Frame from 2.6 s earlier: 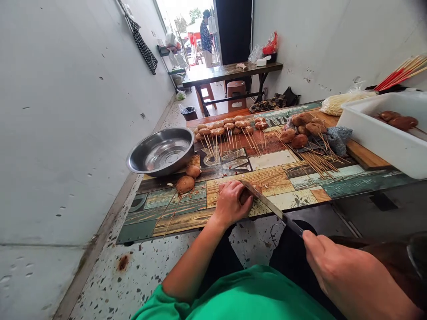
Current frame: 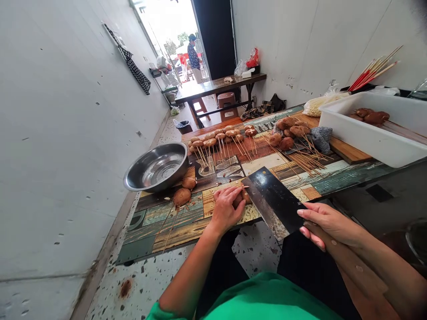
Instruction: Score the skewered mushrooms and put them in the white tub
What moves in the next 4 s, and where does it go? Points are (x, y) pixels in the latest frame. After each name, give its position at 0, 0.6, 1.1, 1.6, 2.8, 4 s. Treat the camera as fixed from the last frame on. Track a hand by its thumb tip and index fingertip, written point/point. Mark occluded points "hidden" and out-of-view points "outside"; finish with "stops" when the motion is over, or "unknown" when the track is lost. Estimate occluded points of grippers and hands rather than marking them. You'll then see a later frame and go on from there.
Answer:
black cleaver with wooden handle: (275, 202) (269, 213) (267, 209) (274, 204) (261, 213) (258, 225)
skewer of two brown mushrooms: (246, 196) (231, 194) (233, 200) (233, 200) (227, 202) (244, 198)
left hand: (242, 200)/(243, 190) (241, 193)/(230, 181) (191, 194)/(193, 194) (177, 191)/(178, 191) (237, 205)/(235, 196) (241, 211)/(242, 208)
right hand: (292, 212)/(305, 218) (289, 224)/(296, 236) (286, 232)/(293, 245) (293, 225)/(299, 241) (272, 229)/(289, 238) (317, 267)/(286, 243)

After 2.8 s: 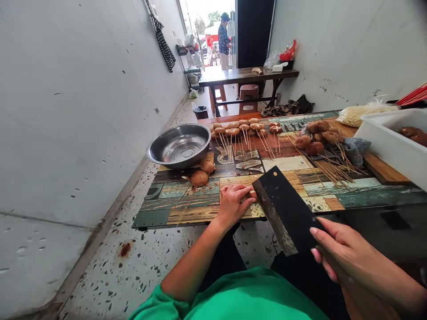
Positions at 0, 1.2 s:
black cleaver with wooden handle: (286, 212) (279, 223)
skewer of two brown mushrooms: (252, 194) (272, 194)
left hand: (254, 199)/(253, 190) (258, 205)/(259, 203)
right hand: (300, 230)/(314, 243) (343, 277)/(309, 247)

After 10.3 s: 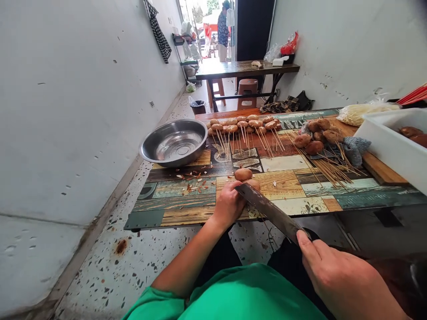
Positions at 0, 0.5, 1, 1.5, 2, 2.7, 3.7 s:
black cleaver with wooden handle: (269, 211) (270, 212) (269, 211) (286, 209) (297, 208) (299, 210) (295, 208)
right hand: (321, 255)/(300, 236) (326, 264)/(300, 239) (318, 258)/(294, 234) (312, 234)/(308, 241) (319, 230)/(330, 240) (324, 228)/(330, 238) (322, 221)/(330, 227)

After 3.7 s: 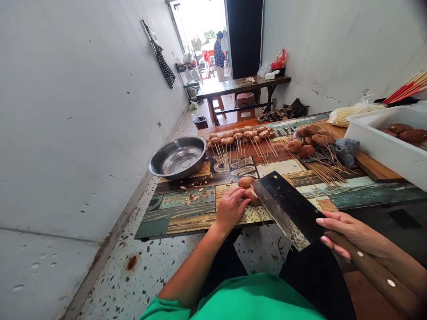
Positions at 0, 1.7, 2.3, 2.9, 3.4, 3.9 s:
black cleaver with wooden handle: (288, 210) (272, 190) (262, 194) (263, 201) (256, 196) (300, 187)
skewer of two brown mushrooms: (250, 189) (249, 193) (258, 196) (259, 193) stops
left hand: (249, 199)/(248, 190) (244, 186)/(248, 181) (249, 191)/(251, 188) unknown
right hand: (311, 220)/(323, 226) (282, 202)/(292, 206) (306, 223)/(292, 216) (311, 233)/(292, 221) (294, 221)/(284, 219) (330, 217)/(331, 230)

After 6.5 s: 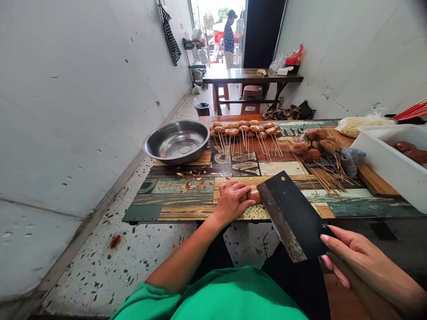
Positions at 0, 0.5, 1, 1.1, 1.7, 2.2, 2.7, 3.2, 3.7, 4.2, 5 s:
black cleaver with wooden handle: (294, 216) (288, 206) (272, 216) (270, 217) (267, 215) (292, 207) (294, 214) (291, 208) (287, 206) (293, 209) (292, 210)
left hand: (255, 202)/(254, 190) (256, 202)/(255, 191) (252, 203)/(253, 197) (253, 202)/(253, 198) (251, 201)/(251, 200) (255, 202)/(254, 193) stops
right hand: (314, 235)/(323, 250) (308, 222)/(318, 238) (326, 266)/(301, 246) (327, 268)/(301, 247) (309, 258)/(292, 239) (318, 238)/(322, 253) (314, 237)/(323, 240) (314, 221)/(320, 226) (312, 215)/(321, 218) (318, 221)/(329, 225) (315, 222)/(323, 225)

